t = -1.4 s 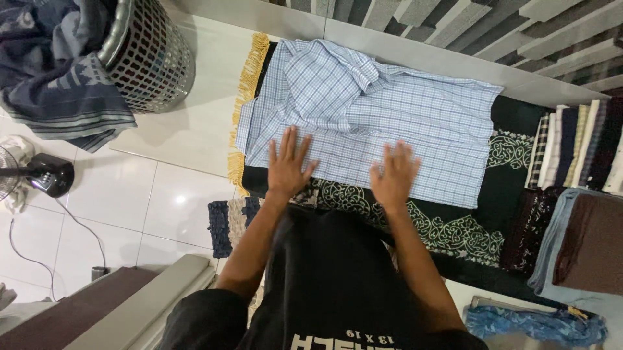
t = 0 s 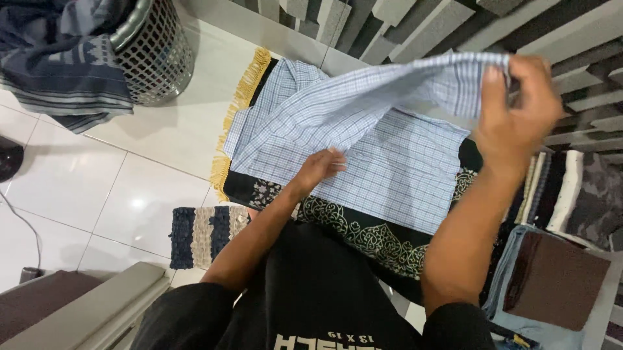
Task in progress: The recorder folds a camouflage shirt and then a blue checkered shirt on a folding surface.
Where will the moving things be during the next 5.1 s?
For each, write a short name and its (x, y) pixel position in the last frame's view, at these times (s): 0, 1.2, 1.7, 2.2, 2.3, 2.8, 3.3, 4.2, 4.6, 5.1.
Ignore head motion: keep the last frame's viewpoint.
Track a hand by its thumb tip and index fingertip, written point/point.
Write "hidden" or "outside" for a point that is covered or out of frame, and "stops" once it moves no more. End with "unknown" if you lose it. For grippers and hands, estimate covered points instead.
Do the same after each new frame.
blue checkered shirt: (346, 141) (359, 150) (359, 146) (361, 145) (359, 147) (363, 148) (356, 145) stops
left hand: (332, 148)/(343, 157) (279, 145)/(296, 145) (271, 148)/(287, 146) (271, 148)/(289, 149) (270, 150)/(287, 148) (272, 151)/(284, 156) (267, 155)/(277, 159) (305, 169)/(284, 144) (339, 168)/(342, 143) (345, 163)/(339, 135)
right hand: (494, 69)/(498, 66) (448, 221)/(458, 220) (461, 210)/(467, 202) (460, 199)/(475, 190) (458, 200)/(471, 192) (377, 134)/(388, 119) (364, 124)/(368, 119) (331, 166)/(343, 143) (338, 175)/(347, 156) (432, 192)/(444, 175)

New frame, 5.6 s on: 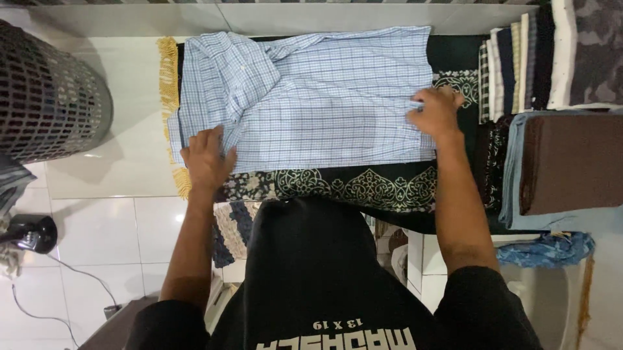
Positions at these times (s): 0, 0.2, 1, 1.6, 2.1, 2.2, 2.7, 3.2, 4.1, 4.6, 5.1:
blue checkered shirt: (305, 100) (301, 102) (299, 99) (299, 99) (297, 103) (296, 103) (297, 105) (302, 107) (299, 125) stops
left hand: (233, 151)/(220, 129) (224, 157)/(212, 139) (254, 139)/(237, 122) (245, 157)/(228, 136) (194, 165)/(171, 168) (192, 162)/(181, 174) (200, 158)/(192, 150) (196, 164)/(189, 153) (255, 121)/(217, 102) (217, 91)/(195, 77) (251, 150)/(214, 117)
right hand: (410, 117)/(415, 102) (416, 113)/(421, 100) (410, 96)/(427, 71) (374, 115)/(380, 94) (416, 127)/(425, 119) (413, 128)/(419, 122) (408, 119)/(427, 114) (421, 126)/(424, 123) (333, 124)/(345, 100) (336, 125)/(348, 101) (381, 143)/(386, 127)

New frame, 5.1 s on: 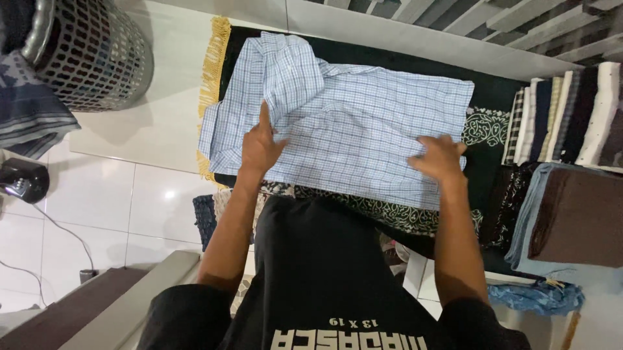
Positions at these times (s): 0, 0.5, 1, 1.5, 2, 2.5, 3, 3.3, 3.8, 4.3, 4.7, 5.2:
left hand: (287, 143)/(261, 104) (274, 140)/(269, 118) (244, 146)/(244, 137) (245, 147)/(230, 147) (266, 154)/(261, 144) (242, 138)/(235, 140) (208, 151)/(202, 146) (205, 145)/(201, 138) (325, 163)/(316, 140) (243, 163)/(238, 133) (231, 156)/(235, 138) (233, 162)/(236, 142)
right hand: (410, 163)/(417, 149) (426, 157)/(432, 149) (440, 152)/(449, 141) (442, 160)/(457, 151) (458, 187)/(461, 180) (448, 154)/(472, 126) (444, 188)/(466, 170) (442, 194)/(460, 172) (364, 157)/(376, 136) (427, 161)/(450, 146) (446, 170)/(460, 167) (456, 172)/(464, 174)

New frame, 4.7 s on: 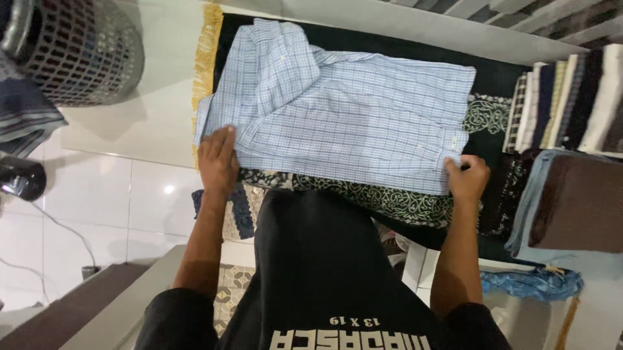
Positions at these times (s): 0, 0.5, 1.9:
blue checkered shirt: (337, 117) (335, 112) (324, 120)
left hand: (229, 148)/(232, 130) (231, 154)/(234, 134) (285, 74)/(272, 59)
right hand: (447, 160)/(461, 157) (457, 161)/(465, 164) (437, 82)/(443, 60)

